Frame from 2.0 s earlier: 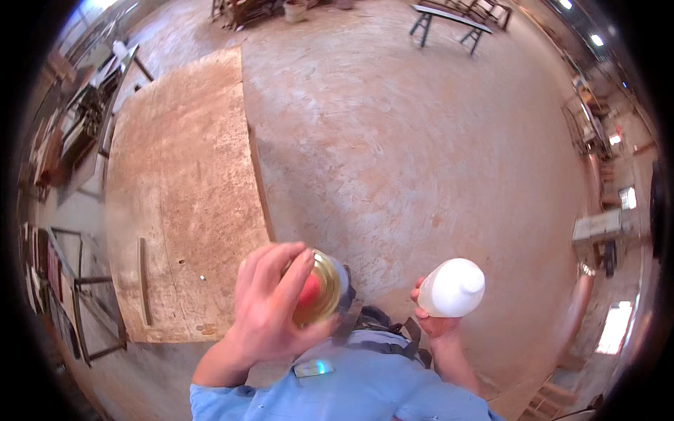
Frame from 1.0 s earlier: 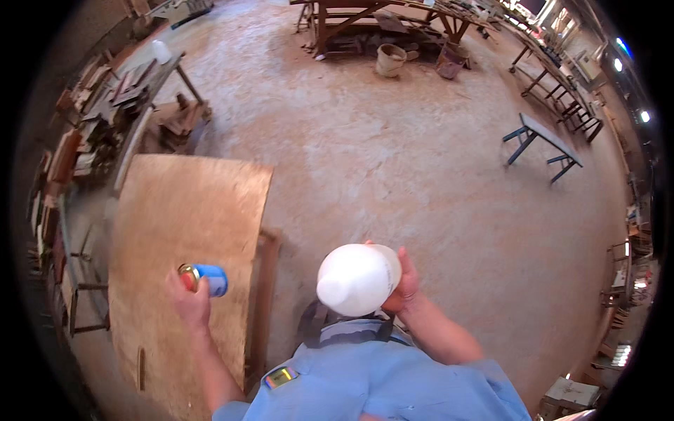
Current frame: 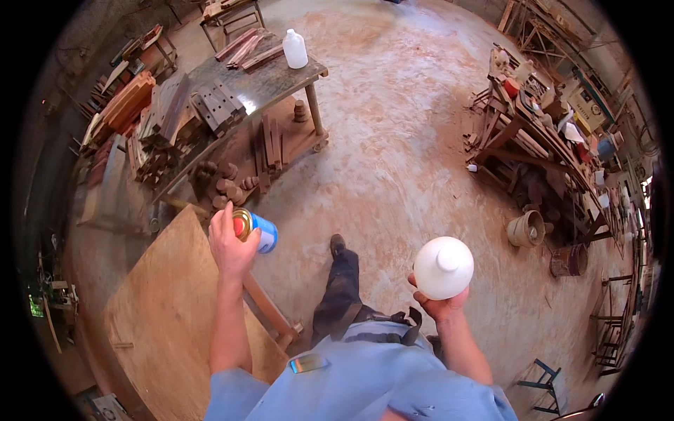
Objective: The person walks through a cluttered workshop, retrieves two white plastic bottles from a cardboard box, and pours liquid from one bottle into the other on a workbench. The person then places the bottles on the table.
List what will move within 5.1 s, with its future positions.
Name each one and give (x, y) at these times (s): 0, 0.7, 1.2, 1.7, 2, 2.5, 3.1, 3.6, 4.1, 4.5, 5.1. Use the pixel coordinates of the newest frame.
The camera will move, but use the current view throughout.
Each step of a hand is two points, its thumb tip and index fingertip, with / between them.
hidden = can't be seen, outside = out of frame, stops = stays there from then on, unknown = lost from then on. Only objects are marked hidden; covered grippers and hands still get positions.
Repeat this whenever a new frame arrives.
blue metal can with gold top and red cap: (255, 230) (258, 94) (253, 93) (250, 82) stops
white plastic bottle: (442, 269) (404, 133) (361, 81) (316, 59) (311, 54) (312, 51) (311, 38) (316, 41) (315, 47) (306, 49) (313, 71)
small white screw cap: (449, 258) (407, 129) (359, 81) (312, 57) (317, 42) (320, 34) (335, 14) (331, 18) (327, 21) (324, 24) (321, 29)
left hand: (253, 230)/(229, 204) (257, 92)/(244, 79) (253, 93)/(238, 85) (319, 53)/(294, 44) (314, 54)/(288, 40) (324, 71)/(306, 49) (291, 52)/(300, 55) (292, 61)/(314, 59) (291, 68)/(311, 65) (281, 69)/(296, 68) (280, 74)/(297, 74)
right hand: (465, 263)/(434, 252) (424, 124)/(396, 115) (378, 73)/(352, 68) (336, 64)/(313, 69) (318, 57)/(312, 69) (311, 40)/(320, 34) (329, 11)/(335, 15) (322, 13)/(328, 15) (321, 21)/(329, 23) (322, 26)/(324, 26) (320, 31)/(318, 29)

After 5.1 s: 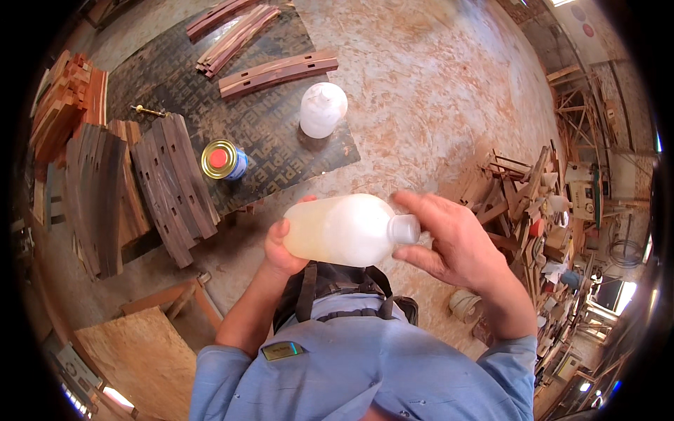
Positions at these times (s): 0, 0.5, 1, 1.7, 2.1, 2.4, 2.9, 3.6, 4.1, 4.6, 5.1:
white plastic bottle: (342, 229) (336, 227) (328, 231) (323, 232) (321, 231) (318, 233) (309, 221) (306, 189) (295, 173) (281, 154) (278, 150)
small white screw cap: (405, 228) (402, 226) (392, 233) (387, 234) (383, 235) (381, 235) (420, 206) (366, 202) (334, 199) (314, 180) hidden
left hand: (283, 221)/(313, 198) (277, 223)/(306, 197) (273, 223)/(305, 199) (268, 224)/(300, 199) (266, 225)/(297, 200) (263, 225)/(295, 201) (252, 217)/(289, 196) (258, 227)/(276, 176) (303, 238)/(279, 153) (285, 193)/(264, 142) (292, 177)/(265, 138)
right hand: (401, 245)/(399, 212) (396, 245)/(393, 215) (386, 249)/(384, 217) (385, 256)/(377, 224) (378, 257)/(374, 226) (378, 260)/(376, 230) (415, 216)/(402, 195) (307, 241)/(319, 165) (312, 223)/(313, 148) (296, 187)/(294, 138) (289, 177)/(286, 145)

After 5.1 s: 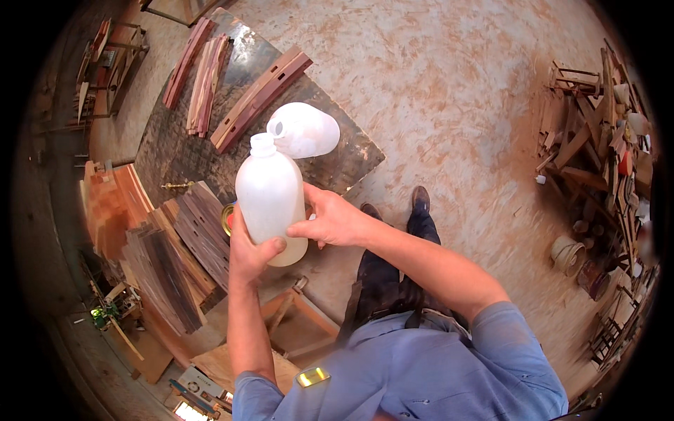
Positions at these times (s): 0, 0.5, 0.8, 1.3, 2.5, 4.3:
white plastic bottle: (271, 204) (268, 204) (266, 205) (264, 207) (259, 209) (255, 211)
left hand: (285, 239)/(259, 192) (280, 237)/(257, 192) (277, 236)/(253, 192) (275, 239)/(251, 192) (270, 241)/(246, 196) unknown
right hand: (289, 233)/(285, 186) (285, 230)/(283, 190) (283, 230)/(281, 195) (279, 229)/(277, 202) (275, 228)/(272, 205) (270, 228)/(267, 211)

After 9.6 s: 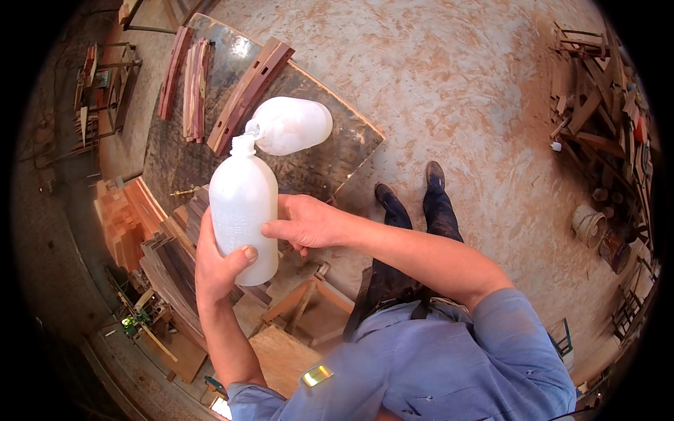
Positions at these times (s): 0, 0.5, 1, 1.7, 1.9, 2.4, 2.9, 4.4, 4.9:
white plastic bottle: (243, 215) (242, 214) (242, 214) (243, 213) (243, 213) (242, 212) (243, 212) (243, 211) (252, 200)
right hand: (261, 228)/(259, 216) (260, 227)/(257, 214) (261, 227)/(256, 216) (261, 226)/(257, 216) (261, 227)/(257, 214) (261, 226)/(257, 216) (261, 226)/(258, 217) (260, 224)/(258, 212) (270, 218)/(267, 193)

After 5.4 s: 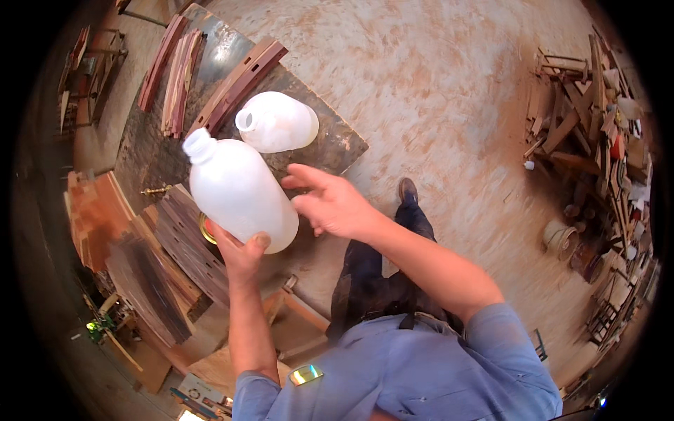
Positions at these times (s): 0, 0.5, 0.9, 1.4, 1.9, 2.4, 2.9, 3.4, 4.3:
white plastic bottle: (242, 195) (262, 191) (255, 187) (248, 184) (253, 193) (251, 192) stops
small white screw cap: hidden (426, 198) (367, 156) (336, 151) stops
left hand: (265, 233)/(222, 189) (300, 197)/(242, 199) (296, 187)/(235, 196) (292, 190)/(234, 191) (293, 204)/(235, 183) (287, 195)/(237, 185) (287, 197)/(232, 183) stops
right hand: (297, 194)/(290, 173) (421, 188)/(414, 187) (371, 166)/(358, 150) (345, 157)/(328, 143) (291, 127)/(276, 53) (288, 128)/(266, 67) (305, 131)/(260, 84) (302, 134)/(258, 82) (305, 138)/(255, 85)

